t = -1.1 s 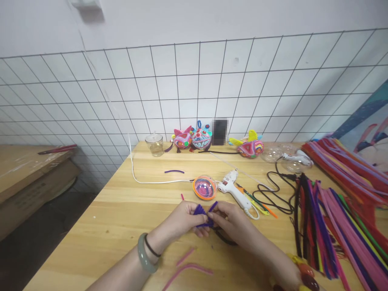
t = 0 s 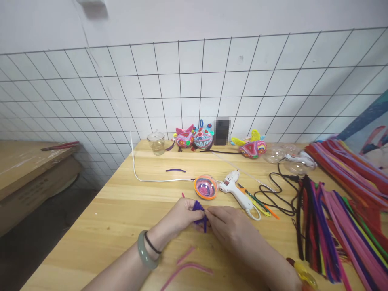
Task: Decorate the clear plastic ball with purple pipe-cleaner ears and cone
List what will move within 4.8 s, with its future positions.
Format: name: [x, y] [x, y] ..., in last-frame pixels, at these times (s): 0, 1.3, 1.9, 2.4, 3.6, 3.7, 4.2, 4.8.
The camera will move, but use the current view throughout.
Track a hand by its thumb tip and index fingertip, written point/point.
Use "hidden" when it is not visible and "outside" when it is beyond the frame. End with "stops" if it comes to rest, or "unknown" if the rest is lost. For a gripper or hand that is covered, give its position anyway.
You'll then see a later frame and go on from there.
purple pipe-cleaner triangle (cone): [200, 215] [205, 215] [199, 203] [201, 211] [203, 209] [203, 209] [202, 205] [206, 208]
left hand: [209, 217]/[208, 221] [210, 209]/[210, 205] [210, 211]/[205, 201] [204, 200]/[206, 206] [206, 201]/[204, 203] [206, 200]/[205, 203] [203, 197]/[203, 199] [206, 201]/[204, 203]
right hand: [210, 221]/[206, 224] [209, 209]/[210, 217] [208, 210]/[205, 210] [210, 210]/[208, 201] [208, 209]/[211, 215] [209, 207]/[212, 216] [207, 208]/[209, 215] [211, 204]/[209, 207]

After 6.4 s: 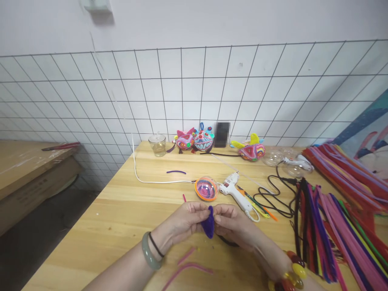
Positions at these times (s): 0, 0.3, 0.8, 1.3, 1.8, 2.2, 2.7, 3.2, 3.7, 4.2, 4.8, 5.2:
purple pipe-cleaner triangle (cone): [209, 223] [208, 219] [210, 207] [209, 209] [209, 211] [207, 211] [205, 208] [205, 212] [206, 210] [204, 212] stops
left hand: [210, 213]/[213, 216] [210, 210]/[210, 210] [212, 205]/[216, 206] [212, 208]/[215, 204] [211, 207]/[214, 204] [210, 205]/[212, 207] [205, 199]/[208, 205] [208, 201]/[208, 207] [205, 198]/[209, 207] [206, 200]/[206, 208] [202, 195]/[210, 207] [207, 202]/[210, 208]
right hand: [215, 218]/[212, 218] [213, 218]/[212, 218] [213, 204]/[211, 203] [211, 207]/[211, 210] [209, 205]/[210, 210] [208, 205]/[208, 210] [211, 200]/[212, 209] [206, 205]/[208, 211] [208, 202]/[211, 211] [209, 201]/[212, 214] [209, 202]/[214, 213] [212, 200]/[214, 212]

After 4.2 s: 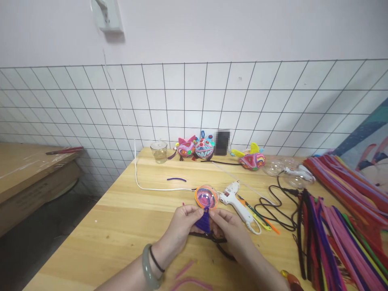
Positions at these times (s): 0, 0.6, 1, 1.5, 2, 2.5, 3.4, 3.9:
left hand: [206, 209]/[206, 218] [202, 204]/[210, 216] [207, 211]/[210, 218] [209, 212]/[211, 218] [208, 212]/[214, 217] [212, 217]/[212, 210] [208, 213]/[206, 210] [208, 213]/[204, 211]
right hand: [209, 210]/[212, 224] [209, 212]/[214, 223] [212, 209]/[214, 222] [208, 214]/[212, 223] [215, 208]/[219, 220] [213, 210]/[218, 221] [213, 210]/[214, 218] [217, 205]/[216, 217]

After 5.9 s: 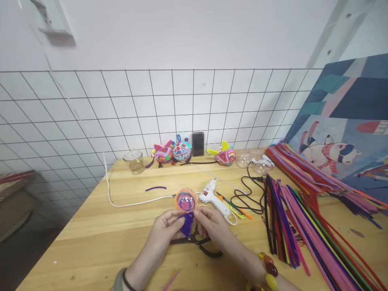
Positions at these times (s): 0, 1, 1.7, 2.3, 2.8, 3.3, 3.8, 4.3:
purple pipe-cleaner triangle (cone): [187, 224] [162, 209] [153, 208] [163, 210] [171, 215] [176, 218] [177, 221] [176, 229]
short purple pipe-cleaner piece: [156, 188] [156, 188] [155, 186] [186, 197] [184, 212] [191, 210] [187, 214] [188, 218]
left hand: [188, 220]/[187, 214] [162, 202]/[159, 197] [153, 201]/[150, 198] [164, 205]/[164, 201] [171, 206]/[170, 204] [175, 208]/[175, 206] [176, 210]/[176, 204] [180, 215]/[182, 205]
right hand: [194, 210]/[195, 223] [190, 190]/[186, 190] [156, 189]/[156, 184] [182, 198]/[184, 205] [189, 217]/[185, 218] [192, 214]/[186, 215] [189, 217]/[183, 218] [185, 222]/[179, 217]

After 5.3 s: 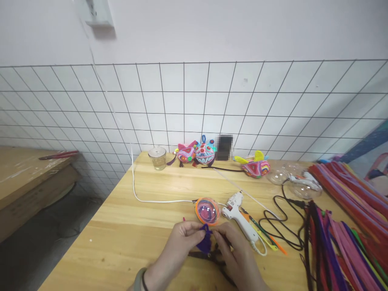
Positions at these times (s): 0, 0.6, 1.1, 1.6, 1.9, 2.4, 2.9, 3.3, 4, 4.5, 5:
purple pipe-cleaner triangle (cone): [205, 241] [205, 242] [205, 244] [199, 239] [199, 240] [200, 240] [200, 245] [200, 252] [199, 266] [195, 270] [195, 275]
left hand: [209, 233]/[210, 230] [210, 234]/[212, 231] [211, 237]/[213, 232] [204, 225]/[205, 232] [204, 226]/[205, 234] [204, 227]/[204, 233] [205, 232]/[205, 239] [207, 240]/[207, 244] [209, 257]/[209, 257] [209, 265]/[208, 262] [208, 274]/[215, 262]
right hand: [215, 233]/[210, 237] [212, 238]/[208, 239] [213, 239]/[208, 242] [212, 237]/[206, 243] [210, 237]/[203, 239] [209, 238]/[202, 238] [209, 243]/[206, 249] [210, 251]/[207, 259] [208, 262]/[208, 264] [210, 270]/[204, 273] [207, 266]/[221, 276]

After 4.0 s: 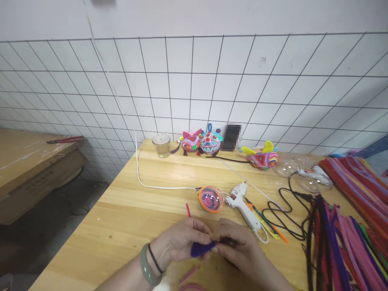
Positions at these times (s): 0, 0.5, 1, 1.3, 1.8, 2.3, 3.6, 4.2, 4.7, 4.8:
purple pipe-cleaner triangle (cone): [201, 248] [198, 252] [197, 256] [201, 246] [209, 229] [210, 231] [205, 232] [204, 234] [202, 239] [202, 241]
left hand: [212, 241]/[211, 241] [212, 248]/[210, 245] [211, 256]/[218, 246] [212, 234]/[221, 237] [215, 229]/[219, 221] [216, 224]/[213, 228] [213, 220]/[210, 227] [210, 221]/[208, 226] [210, 227]/[209, 230] [210, 229]/[209, 231]
right hand: [211, 246]/[210, 247] [213, 253]/[207, 255] [210, 249]/[223, 258] [216, 248]/[208, 248] [216, 226]/[212, 223] [214, 226]/[210, 215] [211, 223]/[208, 231] [212, 227]/[208, 235] [212, 233]/[210, 241] [212, 234]/[212, 241]

